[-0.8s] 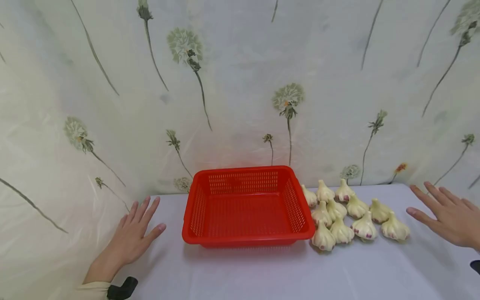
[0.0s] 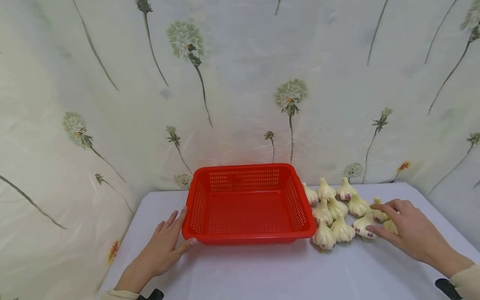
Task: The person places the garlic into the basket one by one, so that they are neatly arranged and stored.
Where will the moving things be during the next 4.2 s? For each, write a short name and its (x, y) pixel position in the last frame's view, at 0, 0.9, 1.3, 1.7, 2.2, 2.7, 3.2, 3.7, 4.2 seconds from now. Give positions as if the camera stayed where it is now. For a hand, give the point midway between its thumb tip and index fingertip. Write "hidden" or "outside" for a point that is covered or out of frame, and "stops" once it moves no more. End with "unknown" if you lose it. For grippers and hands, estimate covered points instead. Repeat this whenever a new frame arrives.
white garlic bulb: (323, 237) (323, 236) (323, 237) (328, 234) (332, 211) (315, 184) (285, 173) (261, 172) (242, 176)
right hand: (374, 217) (330, 234) (328, 236) (334, 234) (339, 209) (321, 186) (292, 174) (268, 173) (248, 175)

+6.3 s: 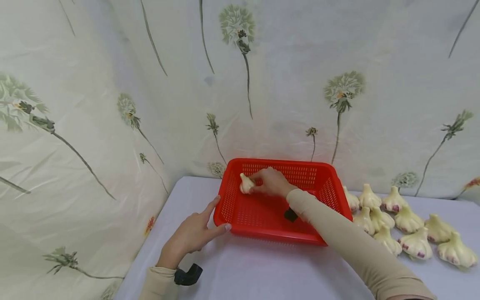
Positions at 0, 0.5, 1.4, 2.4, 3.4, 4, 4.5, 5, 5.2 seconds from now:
right hand: (256, 184) (258, 182) (259, 182) (342, 180) (391, 240) (392, 244) (393, 249) (391, 249) (389, 242)

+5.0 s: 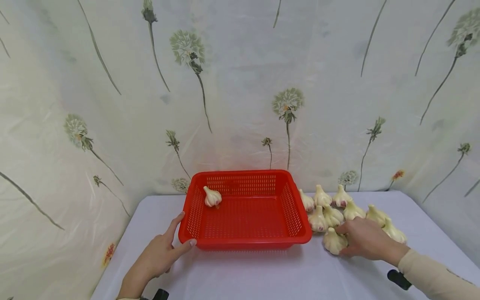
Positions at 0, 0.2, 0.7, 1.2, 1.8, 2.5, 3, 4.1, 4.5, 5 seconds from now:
white garlic bulb: (335, 242) (333, 238) (334, 220) (314, 198) (286, 178) (255, 176) (241, 181) (233, 196) stops
right hand: (343, 243) (340, 237) (342, 219) (323, 198) (300, 184) (265, 176) (251, 182) (241, 196) stops

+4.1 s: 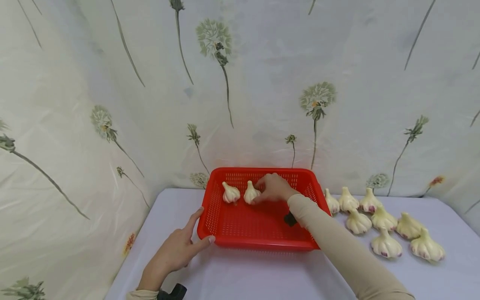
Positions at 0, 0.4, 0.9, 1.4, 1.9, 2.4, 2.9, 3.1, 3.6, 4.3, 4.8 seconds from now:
right hand: (260, 194) (260, 194) (259, 195) (259, 195) (266, 186) (315, 177) (372, 201) (390, 216) (402, 247) (393, 246) (389, 246)

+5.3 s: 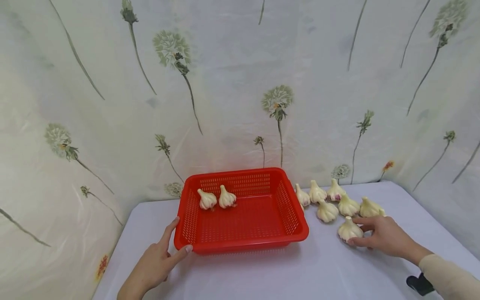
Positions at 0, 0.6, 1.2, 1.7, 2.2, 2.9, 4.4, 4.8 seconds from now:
white garlic bulb: (350, 231) (346, 229) (324, 197) (289, 185) (263, 182) (252, 189) (248, 194) (247, 195)
right hand: (354, 229) (350, 227) (330, 198) (297, 186) (272, 183) (260, 191) (257, 197) (256, 195)

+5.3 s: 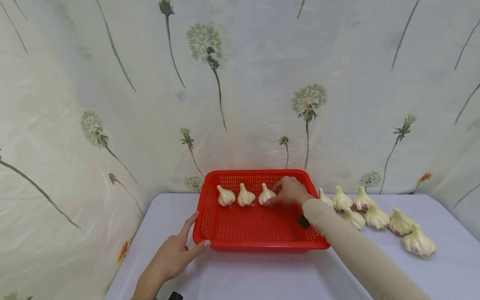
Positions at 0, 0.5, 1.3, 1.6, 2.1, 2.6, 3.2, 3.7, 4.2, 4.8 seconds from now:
white garlic bulb: (419, 242) (419, 242) (419, 242) (419, 242) (419, 242) (419, 242) (419, 240) (419, 238) (424, 217) (376, 185)
right hand: (276, 197) (275, 193) (324, 173) (364, 187) (415, 219) (421, 237) (421, 240) (419, 238) (423, 214) (374, 187)

